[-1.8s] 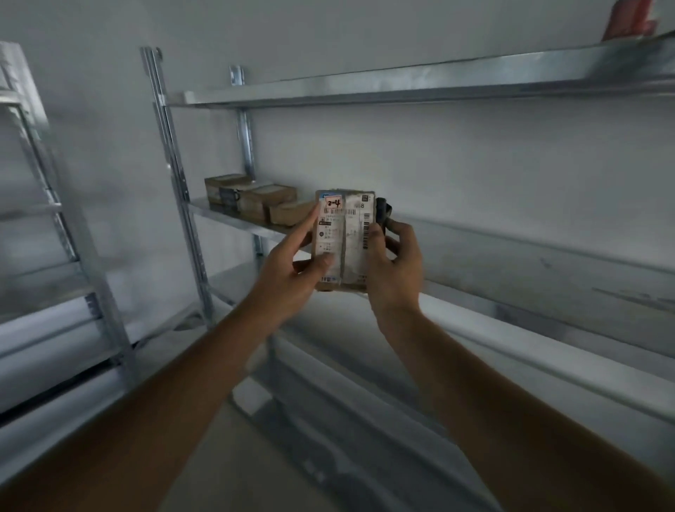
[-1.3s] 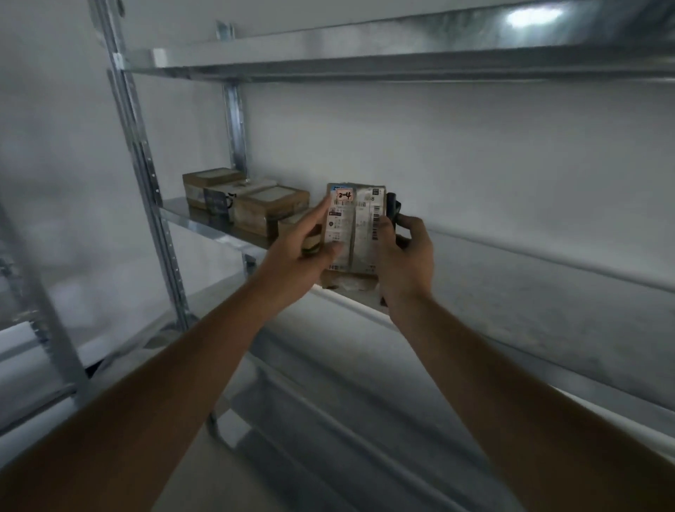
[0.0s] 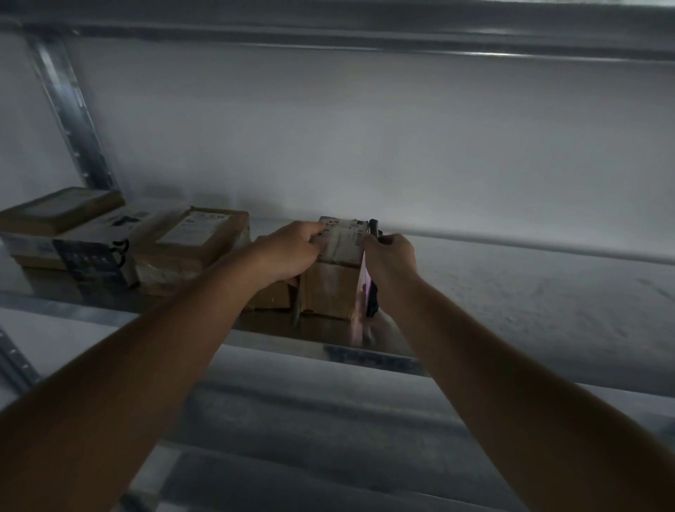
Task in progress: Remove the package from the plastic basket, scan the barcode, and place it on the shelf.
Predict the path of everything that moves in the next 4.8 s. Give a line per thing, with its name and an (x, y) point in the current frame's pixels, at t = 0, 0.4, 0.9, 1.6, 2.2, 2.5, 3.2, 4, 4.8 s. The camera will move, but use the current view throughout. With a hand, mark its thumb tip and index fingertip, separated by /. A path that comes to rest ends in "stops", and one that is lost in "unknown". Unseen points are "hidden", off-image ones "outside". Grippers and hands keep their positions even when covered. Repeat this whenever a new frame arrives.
cardboard box with taped label marked 2-4: (335, 266) (345, 268) (354, 341) (354, 341) hidden hidden hidden hidden hidden
black handheld barcode scanner: (373, 234) (392, 221) (449, 251) hidden hidden hidden hidden hidden hidden
left hand: (325, 237)/(332, 226) (324, 234)/(326, 239) (395, 272)/(393, 234) outside unknown
right hand: (367, 236)/(368, 246) (394, 220)/(393, 228) (447, 268)/(461, 251) unknown

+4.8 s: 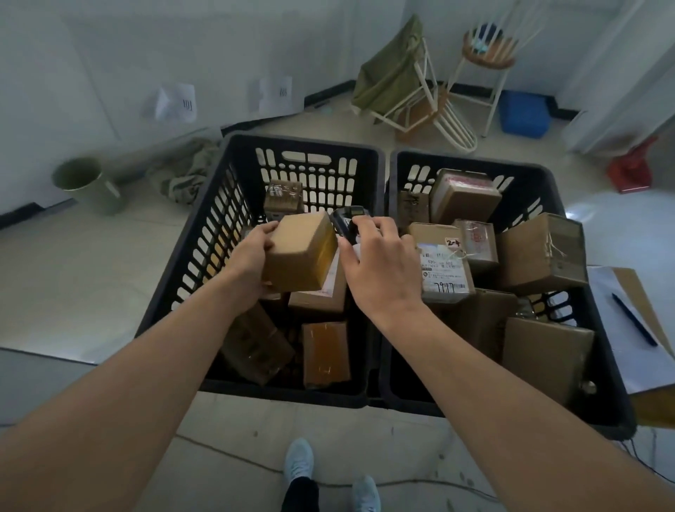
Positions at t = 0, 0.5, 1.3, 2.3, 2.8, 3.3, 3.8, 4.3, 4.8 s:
yellow-taped box with black handwriting: (301, 251) (310, 234) (290, 219) (289, 181) (296, 184) (289, 173) (264, 82) (152, 39) hidden
black handheld barcode scanner: (347, 224) (352, 217) (350, 222) (380, 284) (391, 292) (392, 272) (356, 52) outside hidden
left hand: (270, 238)/(280, 224) (295, 206)/(307, 220) (249, 209)/(271, 201) (275, 207)/(241, 152) (279, 214)/(253, 139) (276, 203)/(251, 135) (254, 143)/(211, 20) (146, 98)/outside unknown
right hand: (341, 237)/(358, 218) (347, 234)/(361, 213) (348, 238)/(359, 213) (389, 304)/(382, 258) (398, 316)/(388, 268) (392, 289)/(386, 247) (356, 59)/(363, 57) outside unknown

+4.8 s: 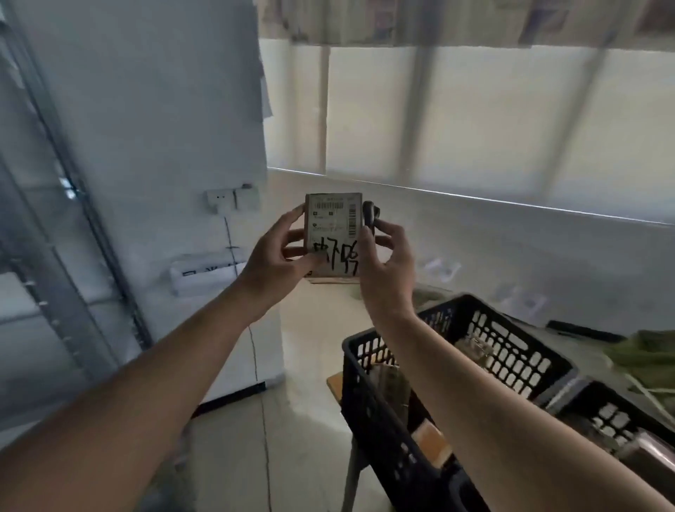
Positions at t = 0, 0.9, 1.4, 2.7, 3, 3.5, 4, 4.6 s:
yellow-taped box with black handwriting: (333, 236) outside outside outside outside outside outside hidden
black handheld barcode scanner: (370, 214) outside outside outside outside outside outside hidden
left hand: (325, 253)/(310, 202) outside outside outside outside outside outside unknown
right hand: (365, 225)/(371, 222) outside outside outside outside outside outside unknown

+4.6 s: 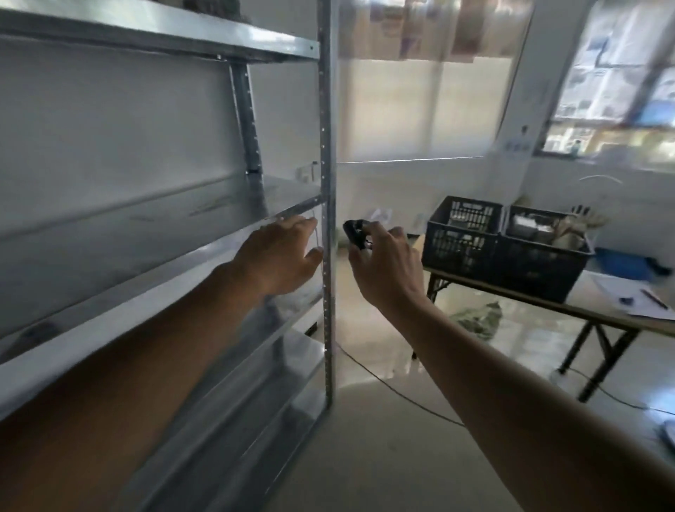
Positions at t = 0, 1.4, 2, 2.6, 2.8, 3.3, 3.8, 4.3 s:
flat brown box with white label: hidden (470, 239) (470, 239) (470, 239) (472, 239) (475, 239) (476, 236) (481, 212)
black handheld barcode scanner: (356, 233) (504, 196) (502, 197) (494, 200) (494, 201) (496, 202) (495, 203) (498, 199)
left hand: (322, 245)/(314, 217) (479, 202)/(475, 198) (479, 215)/(476, 211) (471, 242)/(460, 229) (474, 244)/(461, 237) (475, 240)/(464, 236) (476, 233)/(465, 232) (478, 217)/(469, 201)
right hand: (349, 242)/(364, 226) (501, 198)/(508, 196) (500, 199)/(505, 197) (491, 203)/(497, 199) (490, 203)/(496, 200) (493, 204)/(498, 201) (492, 206)/(497, 203) (495, 197)/(499, 200)

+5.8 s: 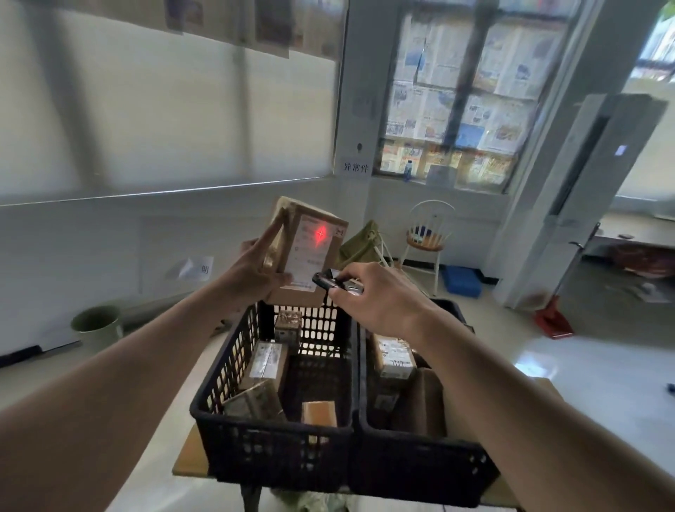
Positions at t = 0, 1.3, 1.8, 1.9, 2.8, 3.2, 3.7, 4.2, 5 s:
flat brown box with white label: (307, 251) (293, 233) (290, 257) (272, 287) hidden hidden hidden hidden hidden
black handheld barcode scanner: (332, 282) (358, 224) (313, 210) (289, 222) hidden hidden hidden hidden hidden
left hand: (289, 278)/(280, 210) (277, 261)/(251, 190) (266, 291)/(198, 208) (242, 321)/(151, 225) unknown
right hand: (329, 285)/(333, 273) (353, 229)/(362, 222) (320, 223)/(311, 200) (299, 236)/(286, 205) unknown

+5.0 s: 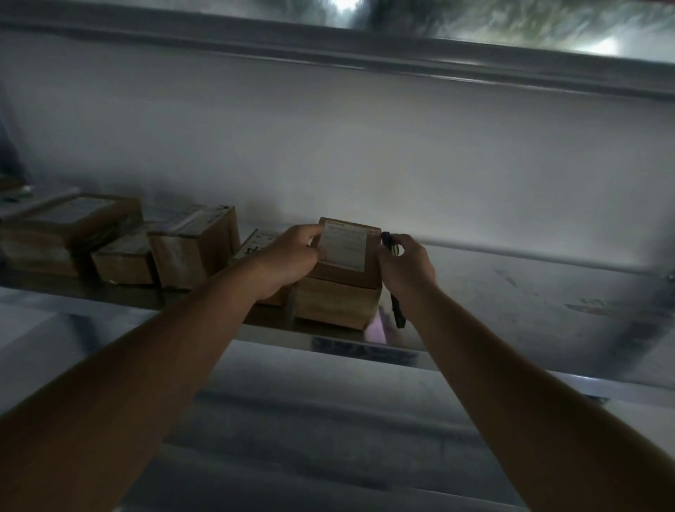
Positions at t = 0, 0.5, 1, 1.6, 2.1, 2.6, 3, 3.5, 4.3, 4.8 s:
flat brown box with white label: (340, 271) (343, 275) (350, 300) (350, 300) hidden hidden hidden hidden hidden hidden
black handheld barcode scanner: (390, 246) (397, 233) (435, 242) outside hidden hidden hidden hidden outside outside
left hand: (322, 250)/(336, 232) (323, 249)/(336, 227) (398, 256)/(390, 230) (645, 454)/(613, 396) unknown
right hand: (382, 241)/(386, 231) (392, 233)/(394, 221) (438, 252)/(438, 226) outside unknown

